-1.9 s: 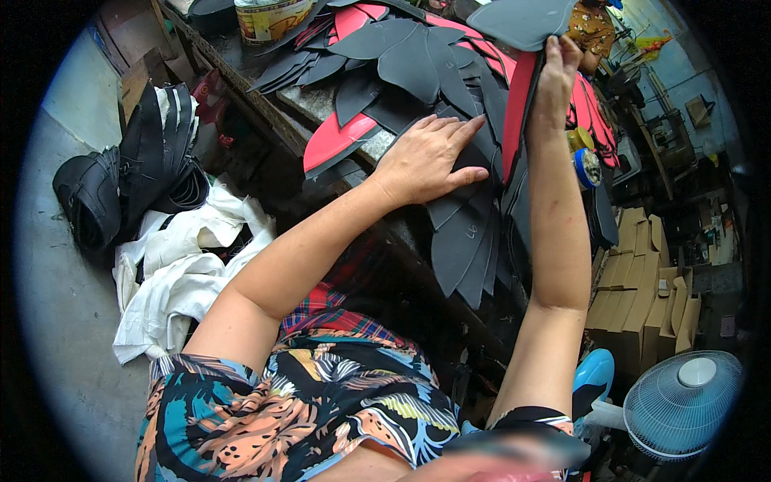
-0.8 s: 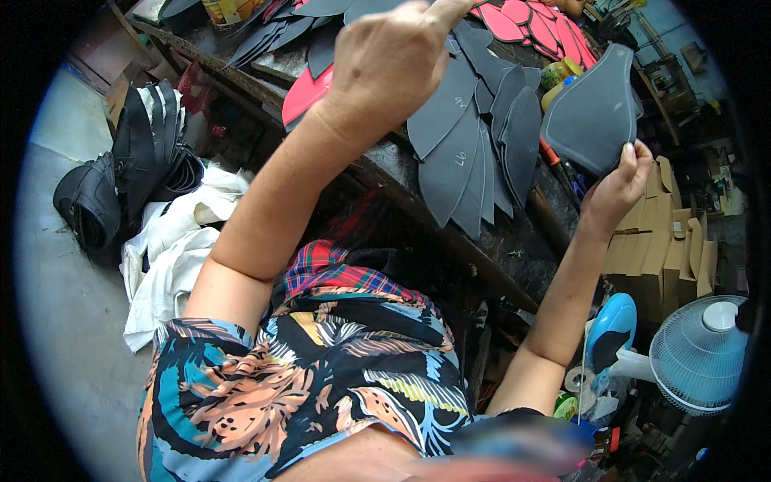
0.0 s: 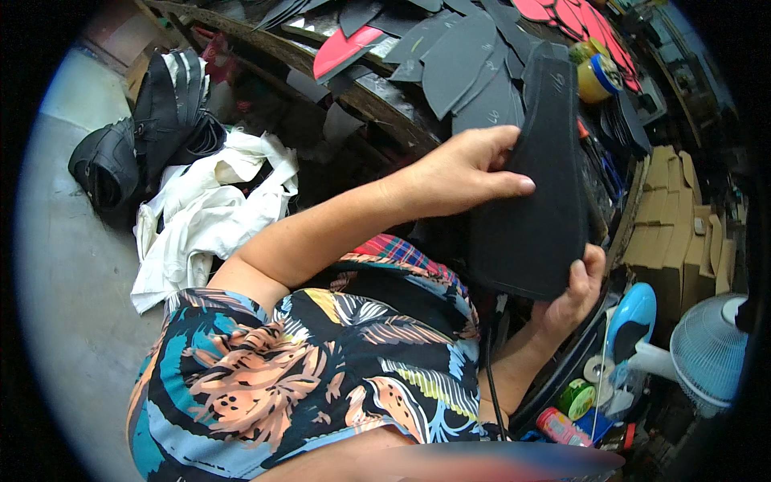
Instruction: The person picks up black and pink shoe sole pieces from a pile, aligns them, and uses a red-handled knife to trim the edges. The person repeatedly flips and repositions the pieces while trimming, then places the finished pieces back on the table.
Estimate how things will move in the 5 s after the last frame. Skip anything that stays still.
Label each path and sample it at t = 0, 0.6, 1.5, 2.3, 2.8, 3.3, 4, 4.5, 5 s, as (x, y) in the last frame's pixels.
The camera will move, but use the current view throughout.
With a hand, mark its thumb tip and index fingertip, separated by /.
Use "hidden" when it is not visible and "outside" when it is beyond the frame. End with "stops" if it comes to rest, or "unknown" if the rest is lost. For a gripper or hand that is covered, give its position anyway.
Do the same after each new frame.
black and pink leather shoe piece: (534, 199) (535, 230) (537, 249) (531, 250) (521, 249) (510, 245) (521, 241) (527, 236) (511, 242)
left hand: (538, 191)/(530, 166) (524, 205)/(542, 177) (521, 214)/(524, 205) (518, 219)/(521, 210) (519, 221)/(526, 211) (521, 218)/(530, 210) (535, 223)/(539, 213) (541, 216)/(544, 207) (542, 219)/(552, 209)
right hand: (577, 264)/(573, 249) (549, 245)/(558, 221) (540, 255)/(551, 236) (543, 255)/(543, 240) (540, 252)/(532, 240) (529, 249)/(525, 237) (538, 239)/(523, 231) (556, 235)/(535, 227) (550, 236)/(531, 225)

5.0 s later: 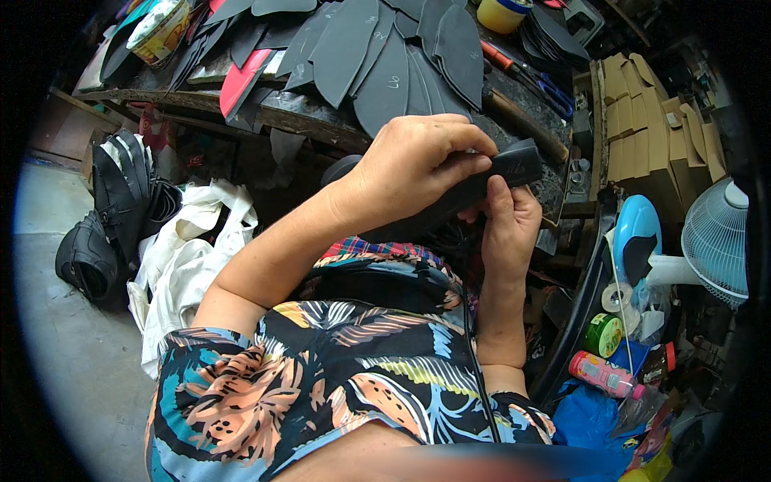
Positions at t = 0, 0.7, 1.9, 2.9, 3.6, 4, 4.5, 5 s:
black and pink leather shoe piece: (455, 199) (442, 208) (447, 185) (463, 138) (516, 148) (550, 189) (566, 194) (562, 188)
left hand: (478, 164)/(486, 150) (485, 162)/(479, 149) (432, 156)/(431, 144) (432, 143)/(434, 112) (452, 110)/(462, 116) (462, 143)/(468, 147) (456, 181)/(456, 163) (448, 183)/(441, 176)
right hand: (496, 179)/(474, 174) (476, 179)/(459, 176) (550, 134)/(535, 148) (493, 177)/(491, 148) (477, 213)/(479, 130) (503, 175)/(498, 150) (502, 183)/(508, 157) (497, 188)/(503, 161)

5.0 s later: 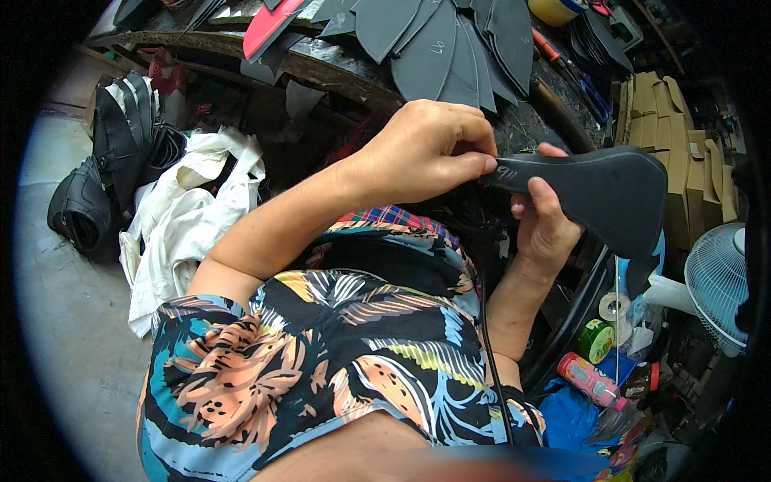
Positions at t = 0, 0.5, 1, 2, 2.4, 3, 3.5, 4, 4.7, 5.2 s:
black and pink leather shoe piece: (599, 193) (589, 182) (588, 171) (549, 165) (550, 159) (526, 169) (508, 164) (495, 164) (509, 167) (541, 162)
left hand: (485, 162)/(479, 154) (482, 151)/(487, 139) (496, 154)/(493, 141) (474, 140)/(474, 127) (482, 134)/(485, 120) (482, 140)/(479, 125) (481, 128)/(482, 114) (483, 130)/(480, 115) (467, 137)/(462, 124) (422, 89)/(401, 83)
right hand: (535, 178)/(543, 152) (543, 175)/(540, 162) (530, 169)/(534, 157) (596, 199)/(595, 170) (588, 194)/(596, 165) (560, 188)/(568, 161) (534, 178)/(541, 150) (535, 167)/(526, 149) (563, 170)/(562, 154) (618, 188)/(613, 175)

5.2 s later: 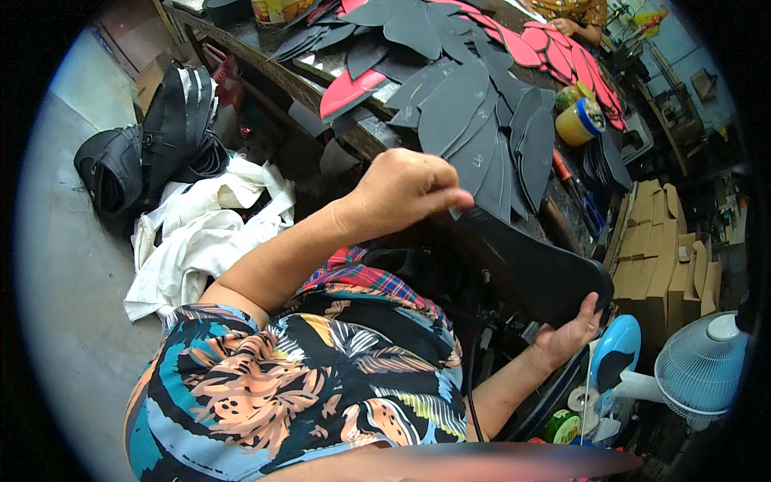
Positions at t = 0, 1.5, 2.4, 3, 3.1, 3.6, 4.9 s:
black and pink leather shoe piece: (536, 268) (591, 238) (429, 207) (428, 202) (434, 201) (434, 195) (453, 192)
stack of black leather pieces: (479, 130) (508, 74) (499, 93) stops
claw hammer: (560, 227) (560, 227) (592, 196) (597, 171) (536, 179) (565, 179) (589, 175)
left hand: (458, 194)/(442, 184) (505, 136)/(531, 136) (426, 177)/(440, 166) (428, 169)/(438, 146) (433, 167)/(443, 144) (434, 161)/(445, 137) (448, 161)/(454, 137)
right hand: (597, 293)/(596, 281) (604, 281)/(612, 269) (597, 234)/(601, 217) (578, 215)/(591, 189) (548, 212)/(558, 186) (576, 216)/(589, 191) (593, 218)/(604, 195)

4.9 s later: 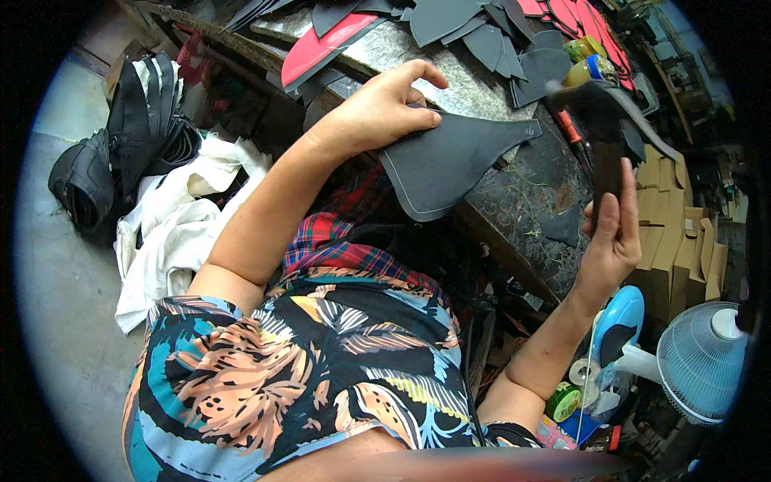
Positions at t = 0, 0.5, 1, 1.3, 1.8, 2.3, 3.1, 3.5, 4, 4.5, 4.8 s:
black and pink leather shoe piece: (443, 157) (413, 152) (454, 140) (464, 123) (464, 117) (469, 127) (474, 140) (458, 118) (470, 109) (468, 112) (498, 143)
claw hammer: (605, 145) (617, 146) (551, 145) (616, 158) (537, 150) (586, 207) stops
red-handled knife tool: (571, 130) (571, 130) (571, 130) (571, 130) (571, 130) (571, 130) (571, 130) (567, 125) (570, 117) (670, 172) (677, 147)
left hand: (435, 121)/(443, 93) (406, 114)/(414, 84) (445, 102)/(454, 73) (464, 86)/(477, 57) (468, 82)/(481, 52) (451, 93)/(476, 66) (463, 113)/(469, 81) (430, 85)/(443, 53) (439, 171)/(462, 126) (428, 141)/(458, 120) (489, 107)/(499, 87)
right hand: (606, 193)/(619, 167) (597, 186)/(612, 163) (562, 188)/(575, 163) (596, 203)/(613, 181) (548, 193)/(564, 165) (593, 233)/(602, 216) (499, 195)/(497, 183) (582, 150)/(576, 143) (580, 131)/(586, 125) (654, 182)/(657, 176) (630, 141)/(645, 99)

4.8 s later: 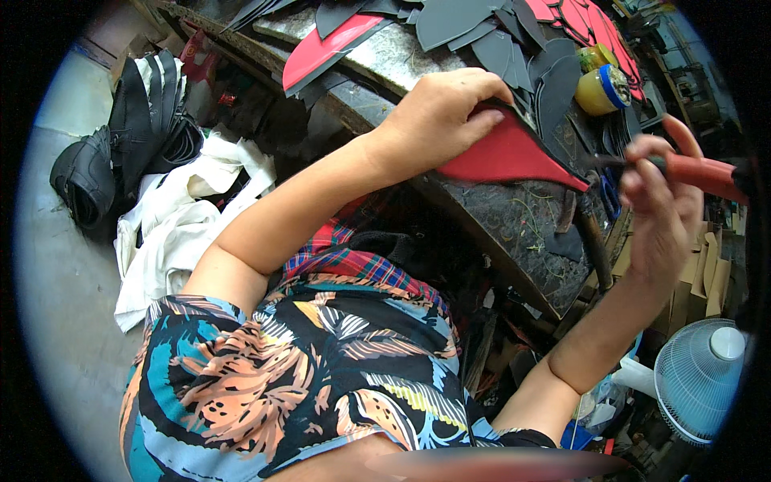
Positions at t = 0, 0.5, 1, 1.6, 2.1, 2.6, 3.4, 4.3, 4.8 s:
black and pink leather shoe piece: (506, 157) (493, 171) (490, 168) (495, 170) (494, 172) (496, 175) (494, 173) (492, 171) (489, 168)
red-handled knife tool: (689, 171) (578, 101) (593, 113) (597, 119) (599, 111) (599, 114) (603, 114) (593, 108) (578, 81)
left hand: (498, 119)/(510, 98) (486, 134)/(486, 122) (484, 129)/(489, 118) (487, 132)/(492, 118) (489, 133)/(495, 120) (492, 136)/(497, 124) (487, 129)/(494, 119) (483, 126)/(482, 116) (474, 125)/(473, 112)
right hand: (642, 162)/(659, 118) (530, 109)/(543, 100) (543, 113)/(557, 98) (536, 120)/(551, 111) (537, 107)/(563, 105) (530, 111)/(559, 109) (543, 105)/(564, 106) (536, 98)/(556, 99) (515, 94)/(535, 88)

